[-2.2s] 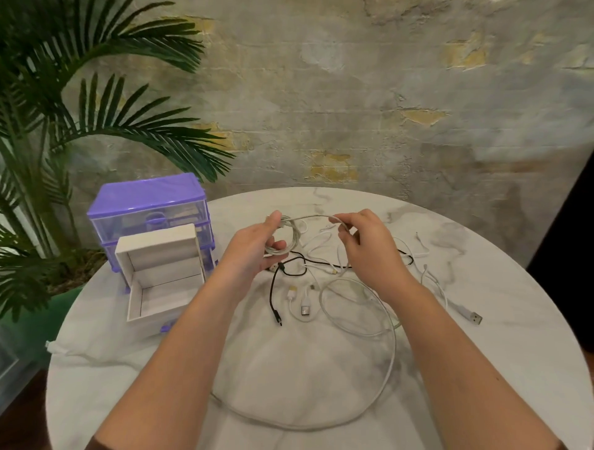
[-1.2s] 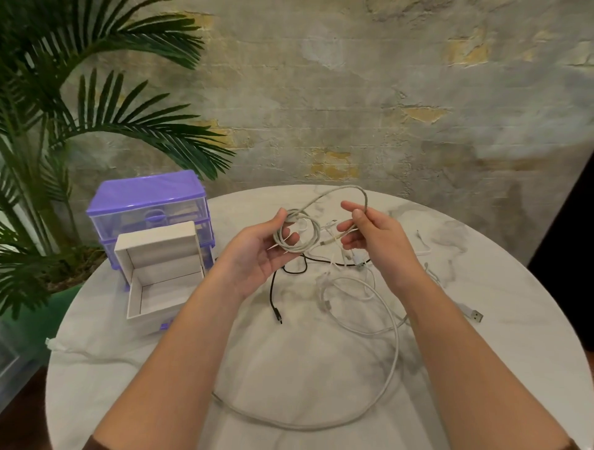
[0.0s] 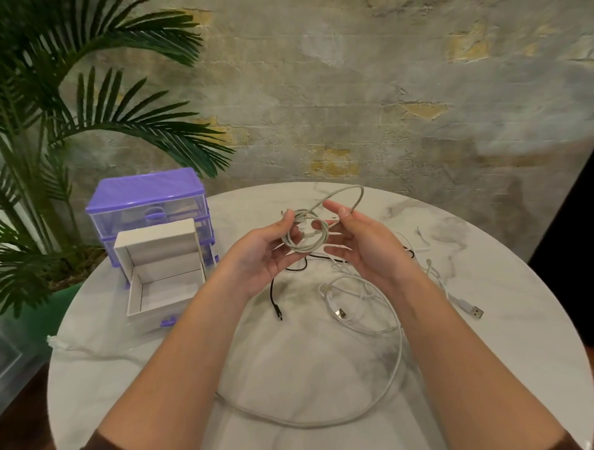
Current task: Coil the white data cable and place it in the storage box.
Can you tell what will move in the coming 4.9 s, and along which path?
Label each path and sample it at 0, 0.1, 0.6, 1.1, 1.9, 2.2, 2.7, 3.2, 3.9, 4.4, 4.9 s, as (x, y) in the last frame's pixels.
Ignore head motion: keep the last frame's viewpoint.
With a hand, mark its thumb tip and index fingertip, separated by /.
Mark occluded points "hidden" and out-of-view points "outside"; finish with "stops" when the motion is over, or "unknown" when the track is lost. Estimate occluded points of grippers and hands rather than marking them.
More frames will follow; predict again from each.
white data cable: (305, 230) (308, 231) (297, 225) (272, 206) (292, 217) (293, 213) (295, 214) (295, 218) (273, 205) (297, 211) (303, 204)
left hand: (296, 214)/(304, 223) (298, 216)/(304, 224) (286, 208)/(293, 214) (253, 192)/(263, 197) (277, 204)/(289, 200) (277, 199)/(291, 202) (272, 199)/(291, 204) (282, 201)/(288, 208) (254, 192)/(265, 204) (281, 203)/(297, 213) (286, 205)/(300, 209)
right hand: (338, 210)/(320, 204) (332, 215)/(312, 216) (304, 253)/(303, 230) (330, 266)/(329, 258) (301, 236)/(307, 238) (308, 235)/(310, 236) (316, 231)/(317, 234) (321, 220)/(326, 232) (327, 238)/(315, 236) (334, 211)/(322, 204) (316, 211)/(296, 206)

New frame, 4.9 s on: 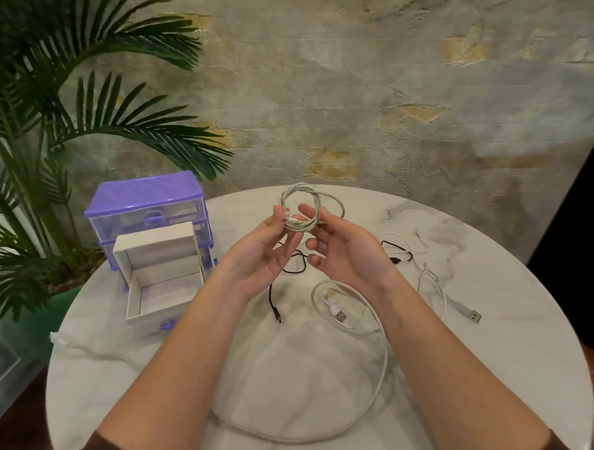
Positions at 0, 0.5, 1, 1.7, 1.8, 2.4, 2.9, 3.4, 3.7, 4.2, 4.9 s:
white data cable: (302, 207) (311, 231) (287, 234) (277, 227) (281, 228) (280, 235) (293, 235) (297, 235) (296, 226) (253, 231) (152, 282)
left hand: (284, 208)/(298, 212) (296, 227)/(310, 233) (276, 206)/(288, 223) (261, 205)/(271, 214) (262, 215)/(275, 219) (266, 211)/(278, 227) (276, 224)/(296, 227) (276, 215)/(293, 229) (277, 206)/(293, 222) (233, 227)/(244, 230) (131, 295)/(126, 287)
right hand: (314, 214)/(294, 209) (304, 243)/(312, 227) (296, 268)/(306, 241) (287, 283)/(275, 264) (285, 273)/(278, 260) (294, 264)/(294, 259) (304, 248)/(303, 250) (304, 243)/(310, 234) (307, 235)/(311, 225) (267, 231)/(266, 218) (168, 277)/(166, 266)

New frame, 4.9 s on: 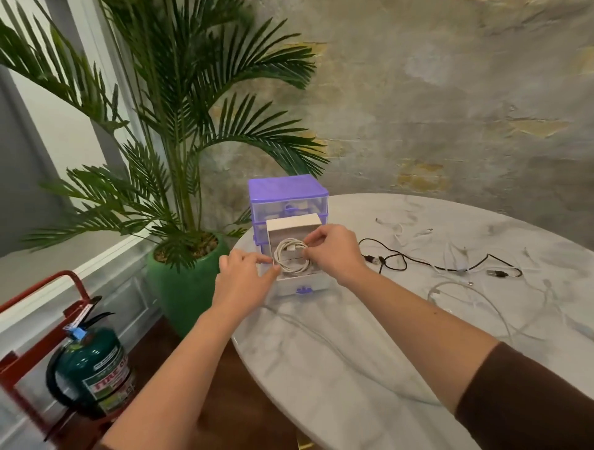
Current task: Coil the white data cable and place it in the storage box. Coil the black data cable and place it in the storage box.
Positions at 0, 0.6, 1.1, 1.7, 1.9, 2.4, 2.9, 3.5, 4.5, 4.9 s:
white data cable: (292, 256) (291, 270) (295, 270) (299, 270) stops
black data cable: (422, 263) (422, 263) (384, 257) (416, 254) (426, 238) (438, 206) (434, 219) (418, 239) (412, 219) (416, 211)
left hand: (278, 264)/(270, 258) (273, 262)/(269, 259) (336, 249)/(333, 251) (387, 251)/(386, 237) (410, 249)/(402, 225) (423, 253)/(416, 259) (398, 217)/(406, 212) (414, 242)/(417, 237) (383, 222)/(383, 213) (405, 215)/(410, 218)
right hand: (303, 255)/(303, 246) (302, 255)/(296, 260) (378, 245)/(377, 251) (409, 251)/(411, 236) (429, 236)/(423, 226) (470, 208)/(468, 194) (498, 237)/(477, 225) (431, 237)/(428, 237) (460, 245)/(449, 241) (432, 230)/(425, 225)

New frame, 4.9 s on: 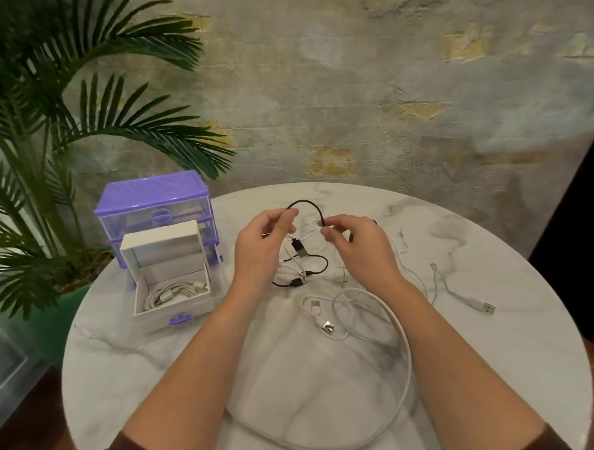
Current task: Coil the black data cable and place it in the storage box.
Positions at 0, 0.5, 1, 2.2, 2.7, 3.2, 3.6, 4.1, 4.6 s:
black data cable: (304, 202) (298, 205) (290, 209) (292, 229) (287, 223) (254, 211) (282, 240) (300, 231) (296, 231)
left hand: (289, 210)/(296, 212) (270, 211)/(287, 211) (262, 211)/(283, 214) (283, 223)/(288, 235) (272, 208)/(276, 221) (229, 195)/(244, 201) (275, 208)/(285, 216) (289, 216)/(297, 238) (285, 215)/(292, 231)
right hand: (322, 222)/(317, 217) (338, 223)/(338, 231) (330, 231)/(326, 238) (311, 212)/(308, 214) (315, 216)/(308, 226) (302, 236)/(300, 242) (302, 240)/(301, 249) (318, 214)/(308, 213) (305, 222)/(300, 226)

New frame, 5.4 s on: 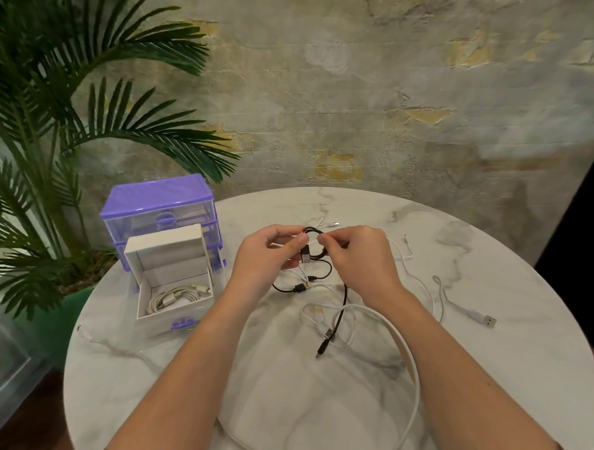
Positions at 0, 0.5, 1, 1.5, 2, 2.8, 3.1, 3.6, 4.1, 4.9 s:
black data cable: (314, 243) (311, 241) (312, 240) (300, 234) (276, 224) (312, 238) (308, 239) (281, 223) (275, 220) (296, 224)
left hand: (306, 235)/(305, 229) (307, 238)/(298, 228) (298, 229)/(311, 230) (289, 227)/(297, 231) (264, 219)/(272, 222) (302, 232)/(308, 230) (299, 231)/(303, 231) (269, 218)/(273, 217) (263, 216)/(267, 216) (282, 217)/(289, 219)
right hand: (323, 233)/(320, 241) (319, 232)/(314, 237) (320, 227)/(315, 233) (310, 228)/(305, 229) (318, 242)/(307, 257) (334, 226)/(324, 225) (310, 229)/(302, 233) (322, 269)/(317, 256) (299, 264)/(306, 249) (319, 226)/(312, 217)

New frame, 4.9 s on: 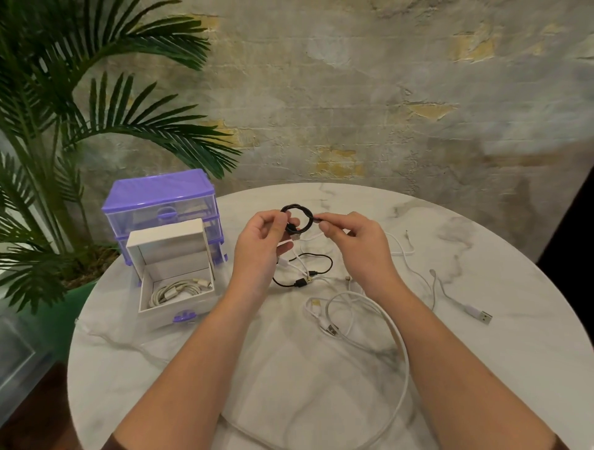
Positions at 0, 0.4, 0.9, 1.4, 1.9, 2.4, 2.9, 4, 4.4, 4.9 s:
black data cable: (297, 219) (312, 238) (298, 230) (311, 238) (311, 237) (307, 239) (283, 224) (290, 234) (292, 237) (300, 236)
left hand: (283, 212)/(290, 214) (307, 227)/(310, 224) (291, 222)/(292, 217) (303, 231)/(305, 227) (303, 230)/(306, 224) (297, 230)/(301, 229) (272, 217)/(278, 219) (287, 218)/(288, 233) (283, 222)/(294, 234) (294, 217)/(304, 232)
right hand: (320, 221)/(313, 212) (324, 218)/(316, 216) (334, 231)/(328, 230) (341, 214)/(331, 214) (317, 232)/(308, 223) (308, 250)/(318, 219) (327, 259)/(327, 245) (318, 235)/(322, 240) (319, 229)/(322, 232) (319, 222)/(318, 221)

